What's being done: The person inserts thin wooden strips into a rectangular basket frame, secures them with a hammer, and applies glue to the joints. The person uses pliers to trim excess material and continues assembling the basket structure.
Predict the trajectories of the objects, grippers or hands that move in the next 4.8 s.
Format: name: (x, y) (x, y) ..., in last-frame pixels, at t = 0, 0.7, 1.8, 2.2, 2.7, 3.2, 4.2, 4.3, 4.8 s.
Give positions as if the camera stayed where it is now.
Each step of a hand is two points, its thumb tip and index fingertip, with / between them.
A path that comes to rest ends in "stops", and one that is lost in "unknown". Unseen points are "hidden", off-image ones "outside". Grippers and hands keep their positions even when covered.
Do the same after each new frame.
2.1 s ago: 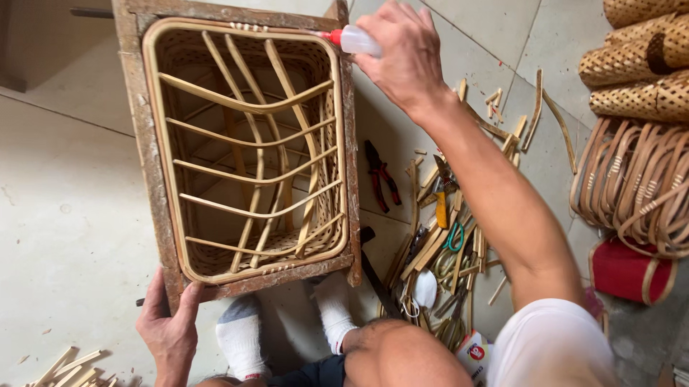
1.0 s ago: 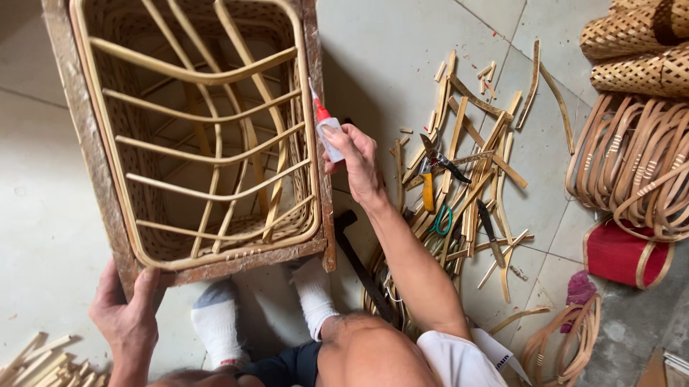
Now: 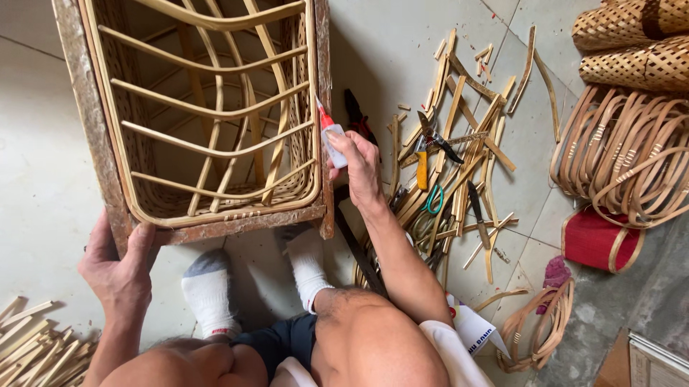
small glue bottle with red nozzle: (334, 141) (336, 185) (331, 221) (320, 222) (296, 222) (269, 223) (200, 229) (198, 230) (119, 152)
rectangular woven basket in wooden frame: (205, 88) (212, 91) (218, 129) (216, 129) (213, 128) (211, 124) (193, 110) (190, 107) (193, 113)
left hand: (144, 225)/(118, 198) (143, 223)/(117, 195) (143, 226)/(118, 199) (141, 227)/(114, 201) (142, 227)/(110, 200) (131, 225)/(107, 200) (91, 225)/(104, 201) (92, 224)/(104, 201) (121, 226)/(97, 204)
right hand: (337, 139)/(330, 146) (341, 182)/(333, 188) (335, 229)/(333, 207) (325, 230)/(321, 208) (304, 231)/(296, 209) (278, 233)/(269, 210) (216, 240)/(196, 214) (215, 240)/(194, 214) (128, 130)/(103, 123)

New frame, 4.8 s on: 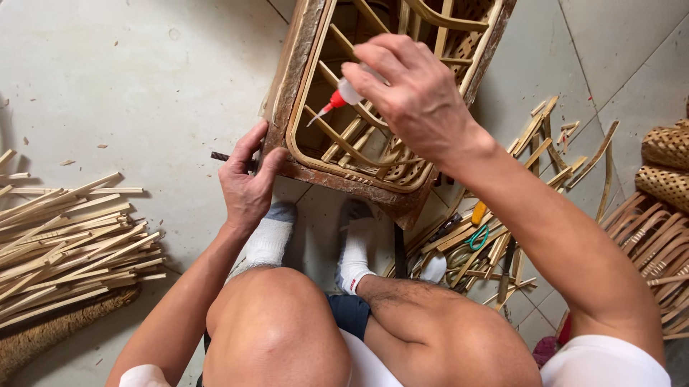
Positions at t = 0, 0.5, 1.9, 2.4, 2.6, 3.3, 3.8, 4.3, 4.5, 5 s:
small glue bottle with red nozzle: (349, 91) (308, 91) outside outside outside outside outside outside outside outside
rectangular woven basket in wooden frame: (385, 81) (392, 77) (403, 55) (406, 55) (409, 47) (410, 52) (410, 53) (412, 59) (413, 61) (405, 58)
left hand: (280, 150)/(265, 123) (287, 154)/(266, 122) (296, 150)/(279, 118) (297, 148)/(281, 115) (295, 148)/(280, 114) (298, 147)/(285, 113) (300, 148)/(287, 114) (301, 150)/(288, 117) (303, 151)/(290, 118) (297, 149)/(284, 118)
right hand: (366, 76)/(356, 63) (317, 70)/(311, 57) outside unknown

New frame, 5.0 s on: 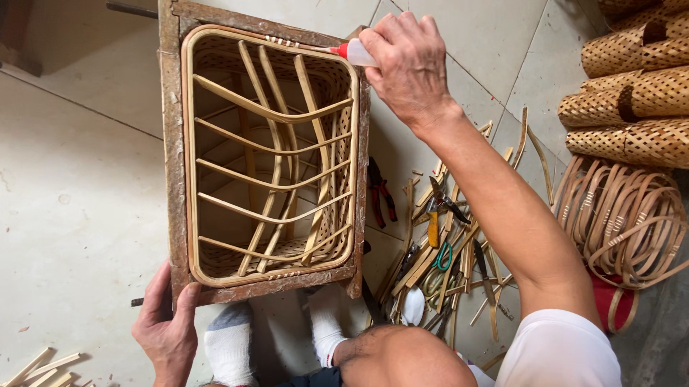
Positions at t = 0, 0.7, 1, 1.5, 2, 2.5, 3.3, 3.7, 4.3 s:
small glue bottle with red nozzle: (357, 52) (390, 116) (372, 165) (375, 150) (364, 237) (367, 241) (366, 290) (362, 289) (377, 292)
rectangular woven basket in wooden frame: (271, 155) (263, 157) (248, 155) (247, 164) (248, 177) (249, 175) (255, 187) (257, 192) (269, 200)
left hand: (193, 287)/(168, 262) (183, 288)/(164, 267) (176, 291)/(163, 274) (179, 299)/(166, 284) (175, 307)/(162, 290) (177, 304)/(165, 290) (175, 306)/(163, 290) (175, 309)/(162, 292) (230, 323)/(171, 279)
right hand: (368, 58)/(365, 40) (387, 129)/(385, 123) (378, 164)/(364, 168) (382, 148)/(368, 159) (370, 236)/(360, 240) (373, 236)/(359, 239) (371, 288)/(359, 289) (368, 287)/(355, 294) (377, 302)/(382, 278)

